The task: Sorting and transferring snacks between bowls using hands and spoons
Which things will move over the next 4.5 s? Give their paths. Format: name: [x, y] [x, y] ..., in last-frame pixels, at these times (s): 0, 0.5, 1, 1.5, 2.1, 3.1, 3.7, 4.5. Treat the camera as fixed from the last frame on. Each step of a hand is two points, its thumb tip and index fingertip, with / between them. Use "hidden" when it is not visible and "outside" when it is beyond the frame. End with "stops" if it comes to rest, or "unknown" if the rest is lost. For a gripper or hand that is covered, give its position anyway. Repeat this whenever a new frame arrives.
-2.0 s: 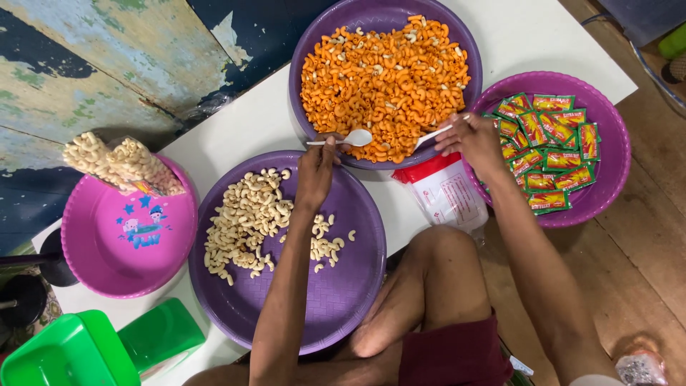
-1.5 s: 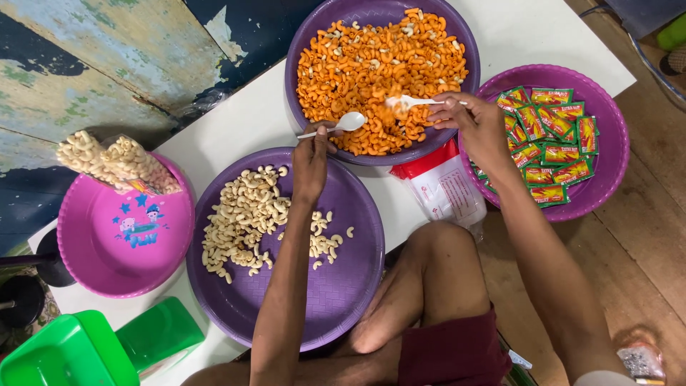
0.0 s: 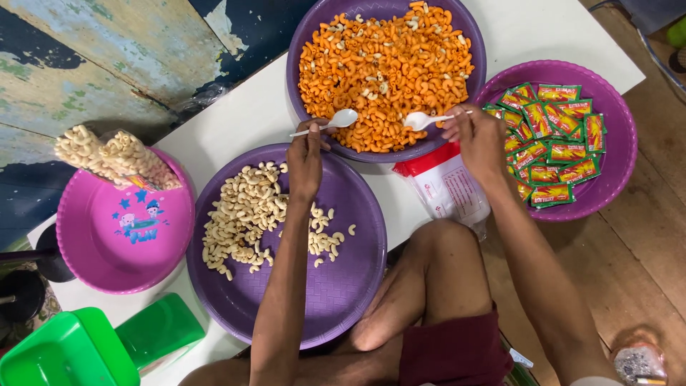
larger white plastic spoon: [434, 119] [432, 107] [439, 113] [438, 109] [432, 106] [445, 121] [457, 125] [455, 119]
left hand: [312, 122]/[330, 120] [309, 123]/[327, 122] [310, 126]/[328, 126] [324, 127]/[342, 128] stops
right hand: [461, 112]/[448, 118] [470, 102]/[452, 104] [476, 111]/[459, 112] [454, 108]/[445, 111] [452, 100]/[441, 104] [474, 107]/[459, 113] [493, 112]/[477, 116] [490, 115]/[473, 116]

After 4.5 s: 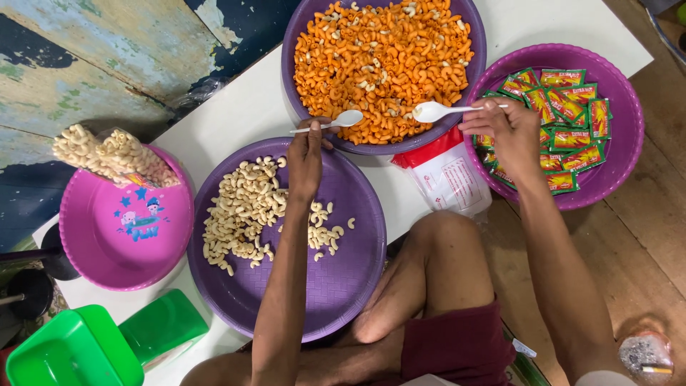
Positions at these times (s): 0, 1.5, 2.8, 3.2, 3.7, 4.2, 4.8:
small white plastic spoon: [333, 123] [373, 137] [372, 117] stops
larger white plastic spoon: [451, 109] [441, 124] [418, 100] [429, 110] [441, 110] stops
left hand: [313, 121]/[332, 122] [364, 131]/[376, 149] [360, 113]/[373, 116] [367, 115]/[376, 119] [357, 120]/[370, 123] stops
right hand: [487, 104]/[470, 105] [481, 109]/[465, 114] [434, 101]/[423, 103] [461, 99]/[443, 103] [480, 104]/[464, 104] [469, 107]/[455, 103] [481, 103]/[464, 104]

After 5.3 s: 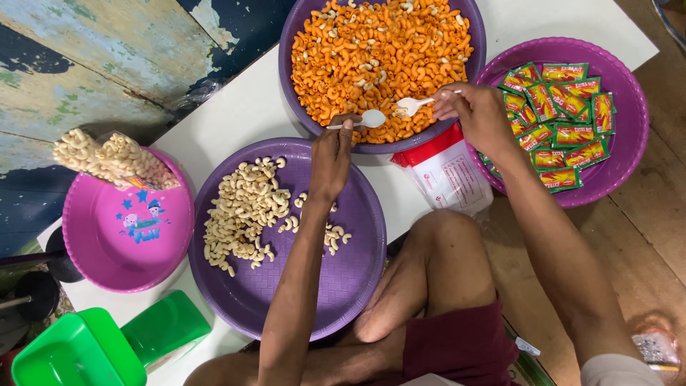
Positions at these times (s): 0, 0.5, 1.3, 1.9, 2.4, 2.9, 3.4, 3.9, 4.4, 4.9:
small white plastic spoon: [360, 122] [361, 123] [298, 139] [316, 116] [338, 93] [334, 97] [341, 98] [342, 96] [347, 94] [359, 90]
larger white plastic spoon: [424, 102] [438, 108] [375, 176] [420, 77] [399, 88] [413, 87] [400, 85] [407, 89] [421, 88] [409, 89]
left hand: [349, 120]/[362, 121] [349, 121]/[363, 122] [274, 141]/[295, 138] [295, 117]/[321, 135] [323, 94]/[338, 93] [319, 98]/[337, 97] [329, 99]/[344, 98] [330, 98]/[343, 96] [336, 93]/[350, 92] [352, 95]/[362, 91]
right hand: [445, 95]/[433, 97] [480, 97]/[462, 99] [405, 176]/[390, 173] [455, 81]/[439, 77] [435, 84]/[418, 85] [441, 91]/[427, 89] [427, 86]/[413, 85] [444, 87]/[428, 85] [454, 87]/[438, 87] [443, 88]/[427, 86]

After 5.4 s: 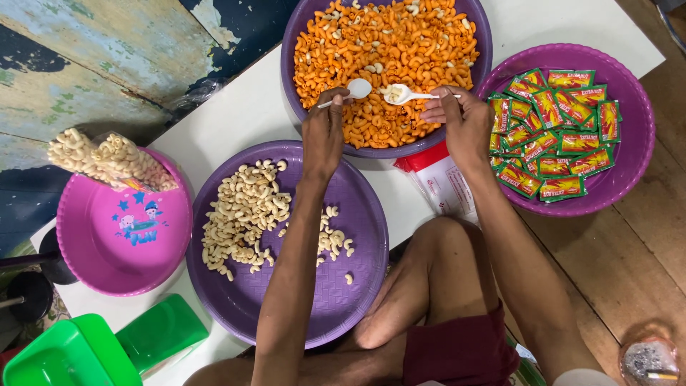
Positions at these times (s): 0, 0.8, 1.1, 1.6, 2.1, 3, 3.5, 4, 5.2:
small white plastic spoon: [348, 94] [345, 99] [327, 108] [312, 97] [341, 71] [330, 76] [336, 77] [360, 108] [325, 120]
larger white plastic spoon: [416, 95] [420, 96] [414, 135] [427, 90] [407, 74] [397, 78] [404, 81] [415, 111] [398, 106]
left hand: [338, 97]/[351, 94] [331, 100]/[345, 97] [307, 110]/[329, 112] [296, 103]/[321, 123] [330, 70]/[343, 70] [320, 73]/[334, 71] [324, 76]/[338, 75] [347, 110]/[361, 108] [310, 123]/[329, 120]
right hand: [445, 92]/[430, 93] [464, 96]/[448, 93] [456, 134]/[439, 131] [464, 95]/[446, 90] [435, 71]/[421, 70] [417, 88]/[408, 83] [437, 84]/[425, 82] [452, 115]/[437, 109] [426, 106]/[412, 106]

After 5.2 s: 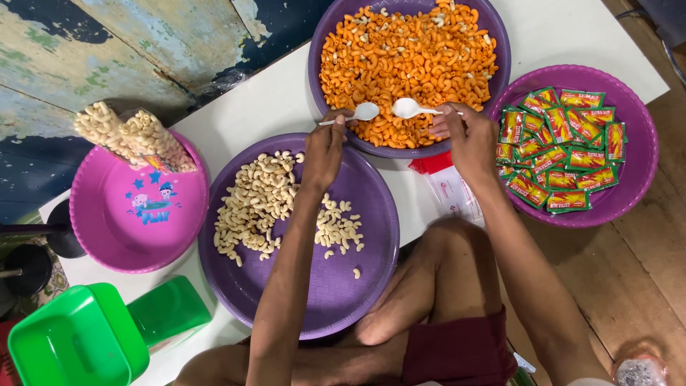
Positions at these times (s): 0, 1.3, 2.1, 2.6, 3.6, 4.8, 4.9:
small white plastic spoon: [354, 116] [366, 115] [368, 111] [363, 109] [357, 114] stops
larger white plastic spoon: [423, 109] [447, 124] [423, 113] [420, 113] [434, 118] [409, 105] [412, 107]
left hand: [340, 117]/[356, 117] [352, 114]/[369, 115] [360, 111]/[371, 110] [353, 109]/[364, 109] [342, 115]/[357, 114] stops
right hand: [450, 111]/[436, 111] [482, 126]/[465, 123] [452, 114]/[437, 113] [453, 114]/[438, 112] [474, 123]/[459, 117] [444, 97]/[428, 98] [450, 98]/[433, 100]

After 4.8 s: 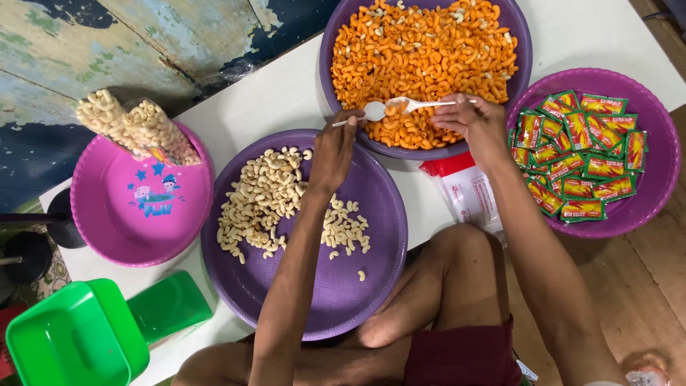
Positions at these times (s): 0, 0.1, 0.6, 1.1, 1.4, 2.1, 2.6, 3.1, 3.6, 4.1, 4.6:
small white plastic spoon: [363, 116] [368, 115] [368, 111] [364, 118] [358, 116] [335, 120] [356, 130] [370, 109] [346, 128] [360, 123] [378, 102]
larger white plastic spoon: [422, 104] [426, 106] [467, 106] [411, 109] [420, 107] [474, 108] [439, 143] [476, 115] [434, 146] [416, 131] [463, 105]
left hand: [351, 118]/[364, 116] [354, 118]/[367, 115] [353, 111]/[372, 112] [355, 119]/[364, 118] [347, 120]/[358, 119] [315, 122]/[333, 122] [343, 127]/[357, 132] [356, 108]/[373, 109] [334, 122]/[347, 130] [356, 118]/[361, 125] [367, 101]/[378, 101]
right hand: [460, 97]/[443, 97] [466, 98]/[448, 100] [500, 113]/[488, 106] [425, 114]/[416, 114] [455, 99]/[438, 98] [514, 97]/[495, 102] [470, 128]/[459, 136] [519, 107]/[501, 112] [469, 129]/[457, 138] [443, 123]/[429, 125] [500, 100]/[483, 105]

